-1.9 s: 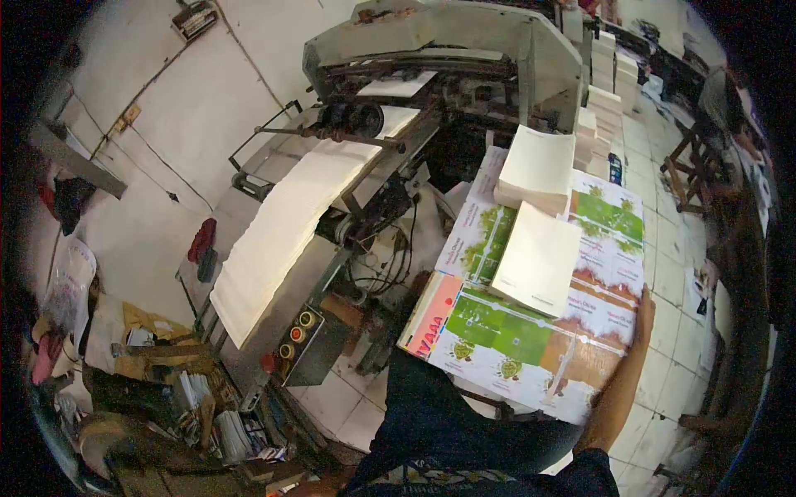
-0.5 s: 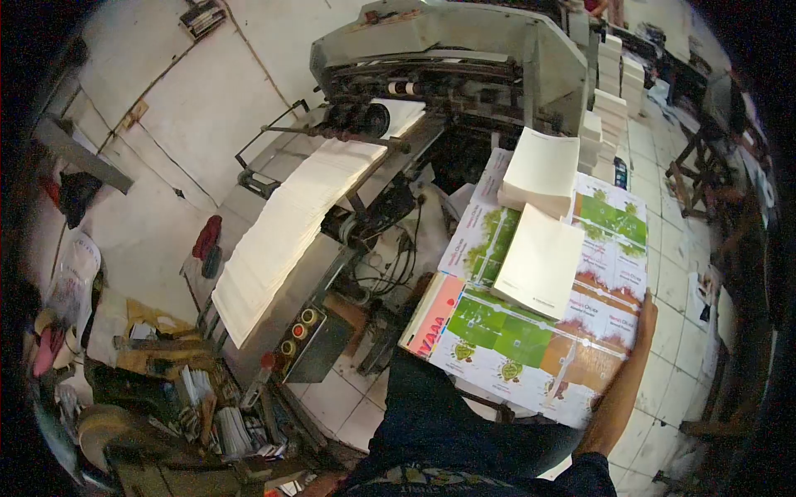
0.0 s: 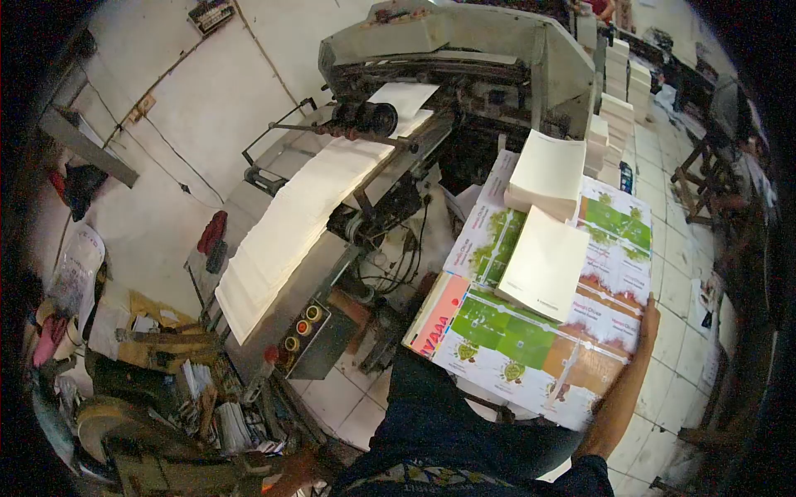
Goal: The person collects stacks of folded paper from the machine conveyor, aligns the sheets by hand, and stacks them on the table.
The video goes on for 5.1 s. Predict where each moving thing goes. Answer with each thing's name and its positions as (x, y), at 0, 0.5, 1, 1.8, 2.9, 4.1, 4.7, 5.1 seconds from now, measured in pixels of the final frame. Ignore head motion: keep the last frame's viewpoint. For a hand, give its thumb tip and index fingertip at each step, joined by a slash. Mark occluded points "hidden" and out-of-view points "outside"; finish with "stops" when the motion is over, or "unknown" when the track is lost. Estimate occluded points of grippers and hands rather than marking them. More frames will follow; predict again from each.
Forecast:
bundle of folded cream sheets: (291, 221) (291, 221) (291, 221) (291, 221) (306, 216) (316, 203) (325, 181) (338, 170)
left hand: (327, 441)/(329, 449) (337, 446)/(341, 454) (334, 444)/(341, 452) (210, 314)/(210, 320) (252, 247)/(252, 246) (267, 225)/(271, 215) (279, 182)/(290, 179) (310, 165)/(298, 180)
right hand: (654, 292)/(637, 295) (651, 289)/(634, 294) (652, 289)/(634, 292) (645, 287)/(631, 292) (643, 285)/(635, 306) (651, 284)/(656, 298) (307, 162)/(324, 156) (320, 170)/(339, 154)

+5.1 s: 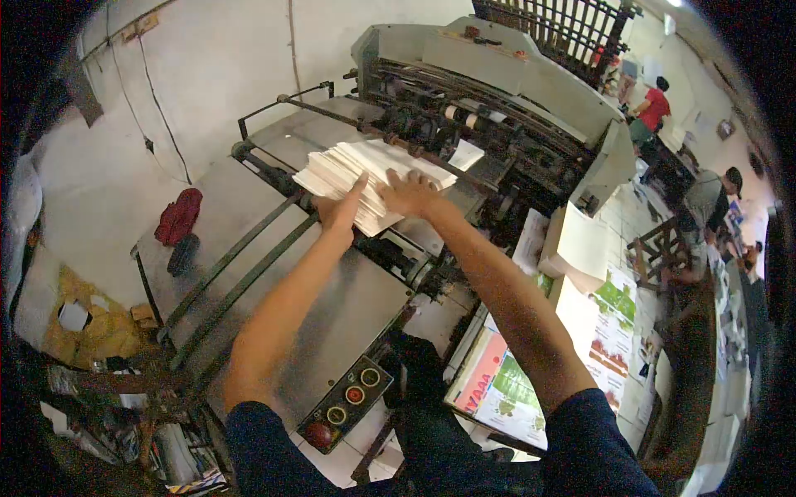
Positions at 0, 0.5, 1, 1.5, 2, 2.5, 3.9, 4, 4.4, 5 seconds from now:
bundle of folded cream sheets: (361, 180) (295, 286) (290, 286) (495, 372) (577, 395) (587, 397) (582, 406) (582, 404) (584, 399) (583, 392)
left hand: (363, 171)/(324, 182) (229, 311)/(241, 299) (276, 304)/(265, 284) (409, 410)/(388, 380) (567, 413)/(575, 358) (569, 419)/(582, 354) (558, 421)/(601, 361) (552, 420)/(590, 358) (550, 417)/(587, 358) (555, 403)/(592, 363)
right hand: (374, 182)/(391, 167) (292, 330)/(292, 293) (322, 312)/(329, 256) (548, 429)/(535, 370) (584, 422)/(597, 400) (599, 419)/(625, 377) (587, 415)/(609, 382) (585, 422)/(613, 385) (567, 416)/(598, 374) (588, 409)/(602, 368)

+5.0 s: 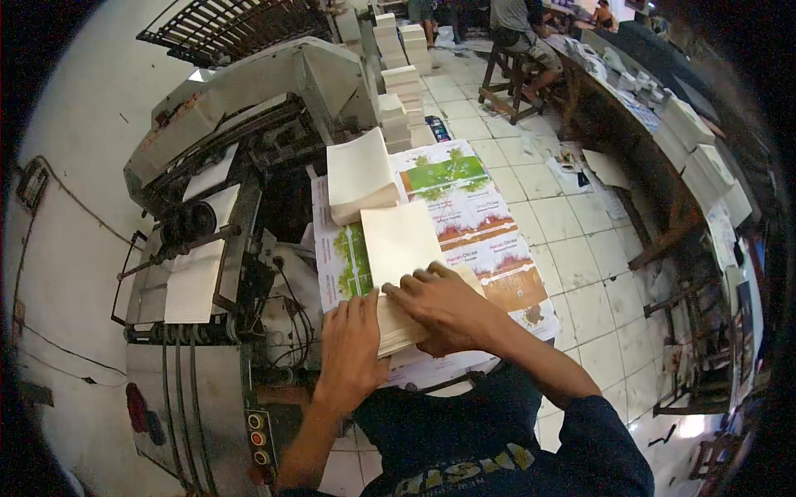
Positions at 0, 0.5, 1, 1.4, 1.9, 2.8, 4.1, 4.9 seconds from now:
bundle of folded cream sheets: (408, 317) (389, 331) (412, 316) (411, 310) (405, 310) (405, 308) (418, 321) (410, 315)
left hand: (380, 350)/(377, 293) (366, 360)/(340, 305) (388, 347)/(369, 327) (376, 337)/(364, 320) (364, 329)/(362, 312) (416, 318)/(387, 295) (403, 338)/(365, 324) (381, 352)/(364, 327)
right hand: (428, 328)/(396, 286) (437, 328)/(409, 290) (361, 340)/(366, 268) (386, 314)/(391, 267) (423, 345)/(384, 287) (420, 315)/(406, 286) (475, 321)/(458, 293) (480, 276)/(461, 252)

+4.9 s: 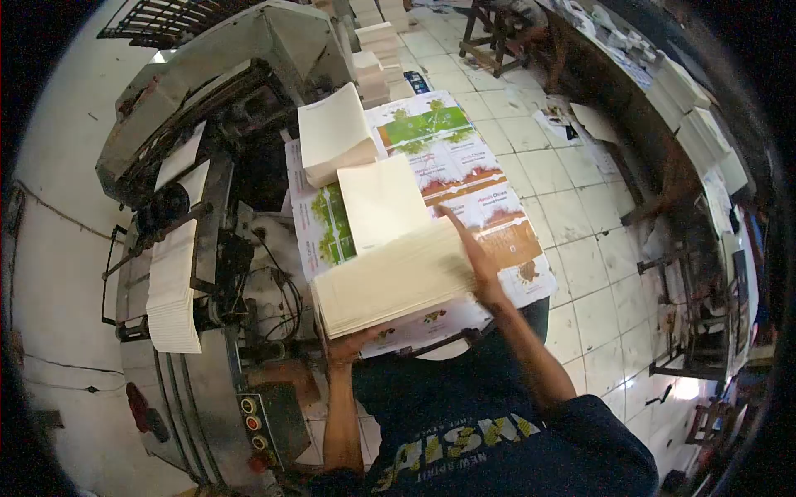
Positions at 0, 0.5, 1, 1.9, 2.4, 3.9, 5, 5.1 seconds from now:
bundle of folded cream sheets: (396, 278) (405, 269) (381, 278) (411, 267) (420, 283) (410, 280) (404, 285) (402, 285)
left hand: (369, 320)/(349, 294) (392, 317)/(351, 292) (399, 311)/(348, 281) (397, 321)/(342, 289) (404, 319)/(346, 285) (382, 331)/(363, 309) (381, 307)/(354, 287) (380, 307)/(353, 287)
right hand: (469, 233)/(447, 207) (500, 206)/(466, 186) (381, 277)/(391, 218) (325, 322)/(337, 262) (468, 231)/(472, 187) (495, 240)/(458, 225) (420, 350)/(415, 194) (414, 341)/(377, 248)

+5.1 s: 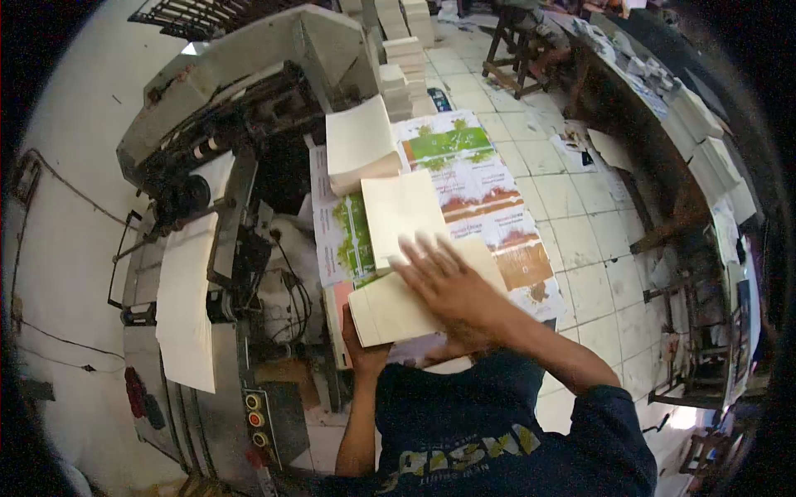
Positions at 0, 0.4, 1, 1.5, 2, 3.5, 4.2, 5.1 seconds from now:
bundle of folded cream sheets: (420, 296) (418, 303) (426, 290) (420, 278) (426, 280) (433, 288) (429, 291) (415, 196)
left hand: (395, 316)/(371, 295) (430, 354)/(349, 269) (439, 310)/(410, 271) (434, 293)/(411, 267) (421, 303)/(410, 259) (440, 304)/(409, 277) (417, 301)/(376, 297) (402, 184)/(380, 185)
right hand: (427, 351)/(401, 258) (449, 315)/(428, 271) (442, 309)/(432, 265) (442, 299)/(427, 259) (458, 292)/(425, 268) (480, 286)/(464, 260) (498, 283)/(473, 255) (452, 234)/(448, 213)

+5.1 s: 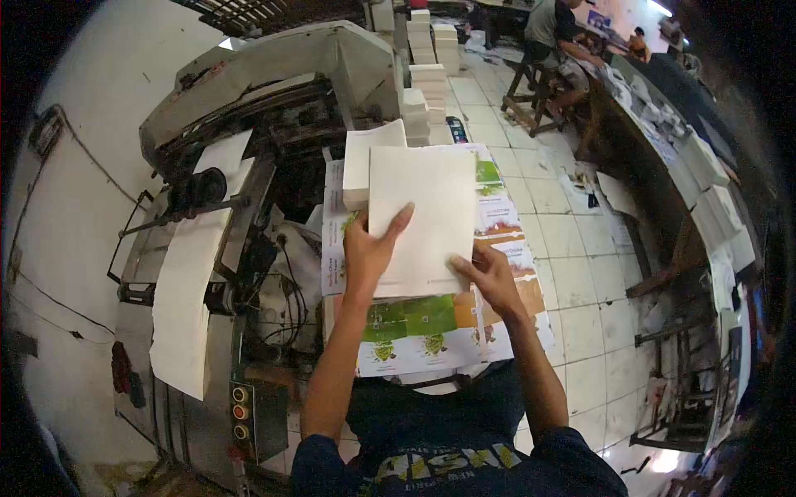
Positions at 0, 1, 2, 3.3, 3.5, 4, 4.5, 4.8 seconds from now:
bundle of folded cream sheets: (423, 220) (412, 235) (429, 295) (421, 293) (410, 297) (404, 301) (413, 293) (422, 283)
stack of folded cream sheets: hidden (414, 263) (433, 305) (423, 304) (412, 306) (404, 311) (414, 302) (425, 291)
left hand: (413, 207)/(392, 205) (383, 224)/(390, 229) (393, 331)/(385, 265) (392, 333)/(347, 295) (392, 330)/(350, 292) (384, 320)/(356, 297) (422, 328)/(388, 267) (405, 304)/(389, 273)
right hand: (453, 259)/(451, 240) (443, 248)/(439, 247) (467, 314)/(476, 269) (330, 313)/(344, 262) (365, 290)/(381, 247) (438, 317)/(401, 268) (431, 315)/(404, 259) (401, 282)/(405, 258)

